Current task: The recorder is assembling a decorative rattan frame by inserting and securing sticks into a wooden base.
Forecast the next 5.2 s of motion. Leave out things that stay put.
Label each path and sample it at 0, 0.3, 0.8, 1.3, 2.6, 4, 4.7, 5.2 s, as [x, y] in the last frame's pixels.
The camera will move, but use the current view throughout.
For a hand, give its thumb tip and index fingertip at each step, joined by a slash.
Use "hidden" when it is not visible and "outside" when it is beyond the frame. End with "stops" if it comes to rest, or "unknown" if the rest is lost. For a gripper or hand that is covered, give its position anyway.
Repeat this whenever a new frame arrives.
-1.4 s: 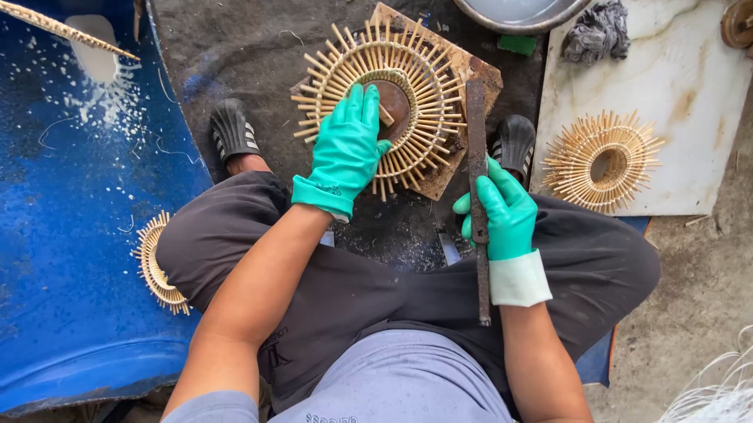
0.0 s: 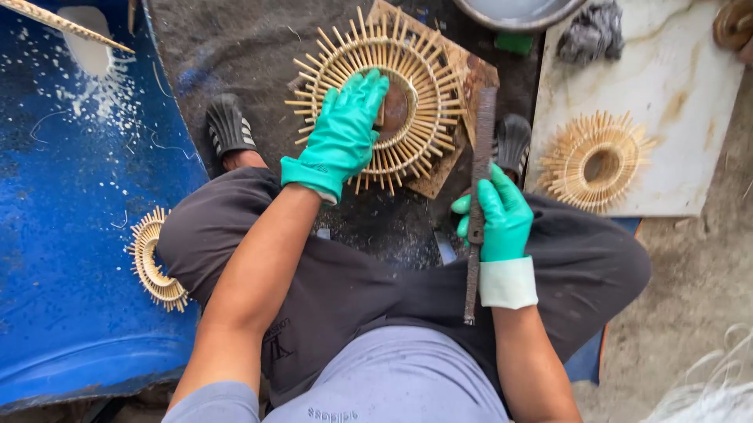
sunburst rattan frame with wooden centre disc: [376, 102] [382, 119] [375, 116] [370, 121] [373, 117] [360, 109] [370, 114] [366, 115]
long dark metal bar: [478, 206] [491, 139] [449, 125] stops
left hand: [372, 135]/[378, 81] [324, 115]/[322, 101] [340, 109]/[332, 92] [344, 92]/[338, 93] [358, 152]/[327, 121] [351, 139]/[334, 99] [329, 123]/[333, 110] [347, 131]/[329, 107]
right hand: [481, 189]/[480, 167] [483, 137]/[506, 107] [466, 70]/[472, 67] [351, 86]/[371, 86] [367, 79]/[397, 73] [398, 89]/[414, 111] [394, 96]/[406, 121] [371, 86]/[408, 81]

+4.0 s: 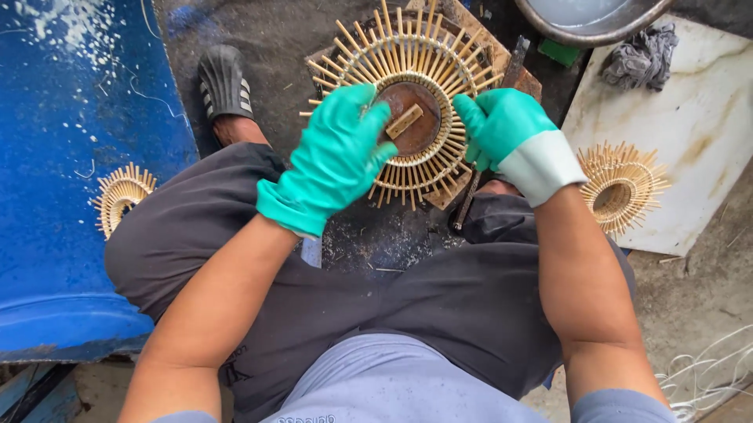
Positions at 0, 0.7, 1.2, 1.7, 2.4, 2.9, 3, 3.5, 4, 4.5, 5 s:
sunburst rattan frame with wooden centre disc: [405, 114] [411, 116] [405, 116] [410, 119] [409, 116] [409, 115] [408, 113] [403, 116] [468, 139] [393, 99] [399, 103]
left hand: [386, 145]/[378, 96] [359, 113]/[367, 98] [381, 131]/[365, 98] [374, 130]/[370, 109] [368, 143]/[360, 92] [370, 107]/[383, 71] [367, 103]/[378, 68] [374, 190]/[411, 175] [373, 202]/[373, 161] [325, 119]/[322, 97] [332, 126]/[328, 110]
right hand: [457, 102]/[465, 128] [448, 107]/[452, 136] [420, 82]/[463, 85] [406, 77]/[447, 87] [445, 65]/[471, 85] [442, 93]/[460, 110] [440, 94]/[457, 109] [558, 72]/[558, 91] [617, 163]/[594, 99] [457, 93]/[476, 95] [462, 100]/[484, 97]

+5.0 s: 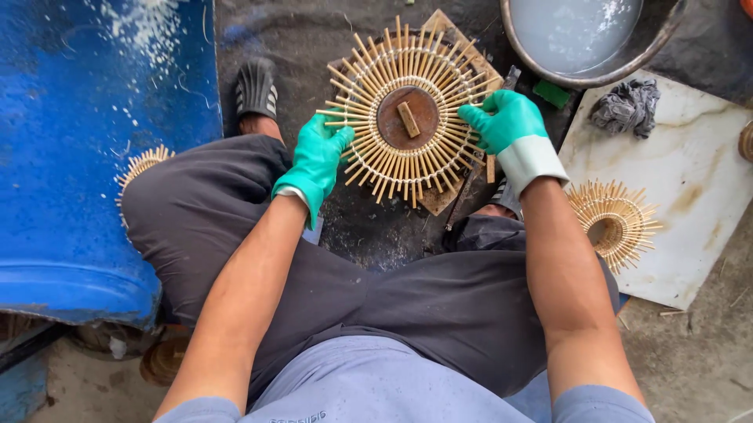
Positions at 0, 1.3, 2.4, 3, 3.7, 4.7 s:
sunburst rattan frame with wooden centre disc: [408, 115] [413, 120] [419, 121] [414, 126] [427, 140] [429, 140]
left hand: [349, 129]/[348, 116] [415, 146]/[419, 102] [332, 74]/[349, 82] [351, 112]/[329, 108] [425, 139]/[409, 65] [422, 148]/[402, 73]
right hand: [460, 110]/[480, 113] [535, 98]/[553, 102] [511, 91]/[494, 101] [542, 57]/[531, 75] [454, 83]/[479, 92] [472, 107]/[498, 123]

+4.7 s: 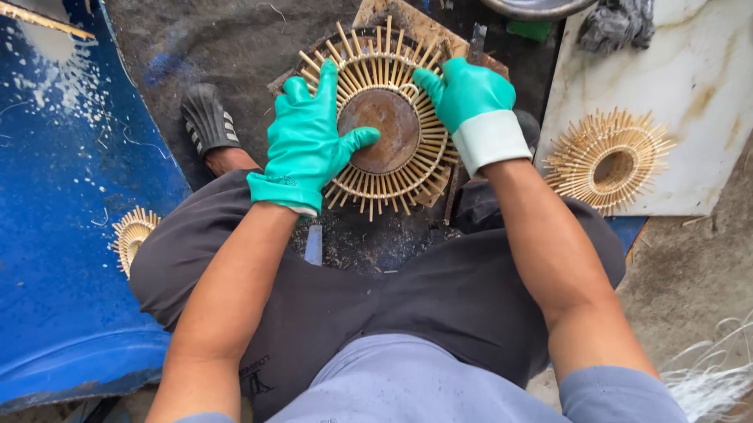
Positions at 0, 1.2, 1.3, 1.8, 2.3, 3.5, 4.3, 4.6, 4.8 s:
sunburst rattan frame with wooden centre disc: [378, 126] [381, 123] [382, 111] [380, 109] [381, 111] [381, 121] [376, 123] [380, 120] [384, 119]
left hand: [371, 139]/[323, 60] [377, 143]/[322, 63] [375, 140]/[318, 62] [372, 140]/[310, 60] [376, 138]/[307, 66] [358, 143]/[301, 88] [361, 138]/[308, 63] [307, 89]/[297, 75] [301, 85]/[293, 73]
right hand: [417, 75]/[452, 85] [416, 63]/[453, 73] [416, 47]/[450, 57] [419, 49]/[451, 57] [426, 63]/[461, 75] [428, 43]/[460, 60] [418, 78]/[452, 91] [489, 23]/[499, 65] [491, 85]/[525, 102]

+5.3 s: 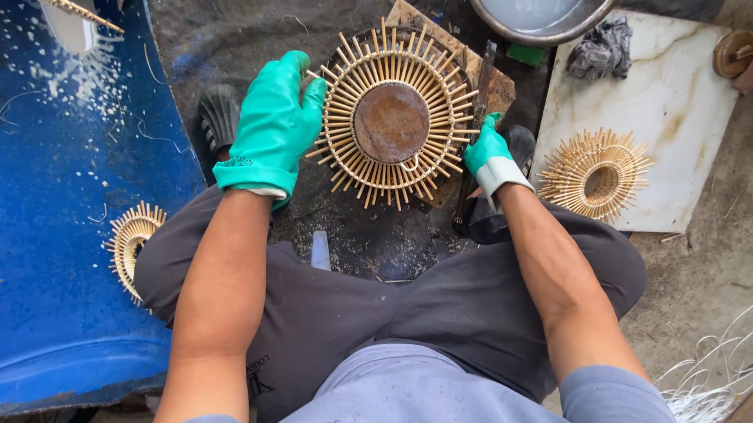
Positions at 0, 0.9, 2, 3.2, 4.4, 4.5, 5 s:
sunburst rattan frame with wooden centre disc: [391, 120] [385, 132] [389, 125] [390, 127] [400, 108] [400, 110] [396, 113]
long dark metal bar: [474, 135] [474, 135] [474, 135] [474, 135] [486, 120] [488, 125] [491, 125]
left hand: [320, 84]/[303, 60] [387, 143]/[367, 53] [350, 99]/[329, 73] [346, 101]/[319, 68] [391, 143]/[366, 72] stops
right hand: [469, 147]/[494, 113] [412, 78]/[438, 88] [441, 80]/[465, 106] [464, 47]/[487, 71] [474, 118]/[486, 131] [464, 127]/[490, 126] [467, 127]/[471, 131]

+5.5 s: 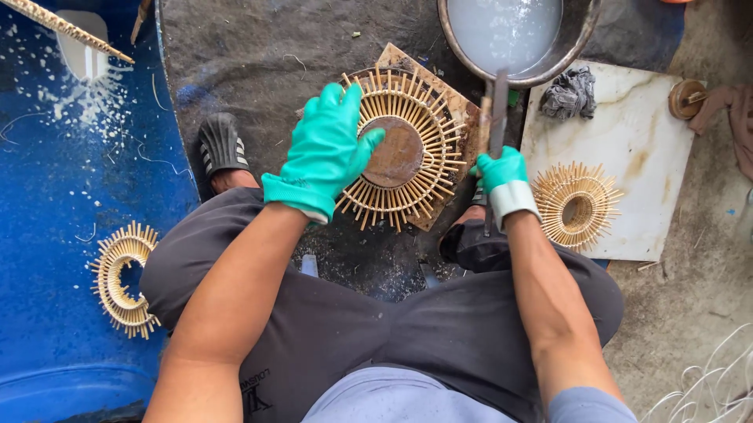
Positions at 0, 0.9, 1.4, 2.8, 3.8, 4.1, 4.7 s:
sunburst rattan frame with wooden centre disc: [389, 149] [378, 170] [372, 149] [370, 131] [381, 133] stops
long dark metal bar: [495, 153] [523, 145] [526, 132] [501, 116] [519, 130] [498, 130] [495, 136]
short flat wooden stick: [484, 127] [424, 135] [456, 129] [447, 134] [464, 152] [450, 147] [447, 153]
left hand: [380, 140]/[354, 88] [392, 102]/[395, 91] [385, 191]/[361, 122] [387, 173]/[376, 104] [399, 176]/[390, 107] [389, 174]/[395, 109] [380, 171]/[402, 122]
right hand: [476, 159]/[476, 160] [465, 146]/[458, 125] [492, 135]/[494, 137] [476, 132]/[488, 132] [496, 158]/[511, 154] [480, 151]/[491, 147] [476, 157]/[487, 155]

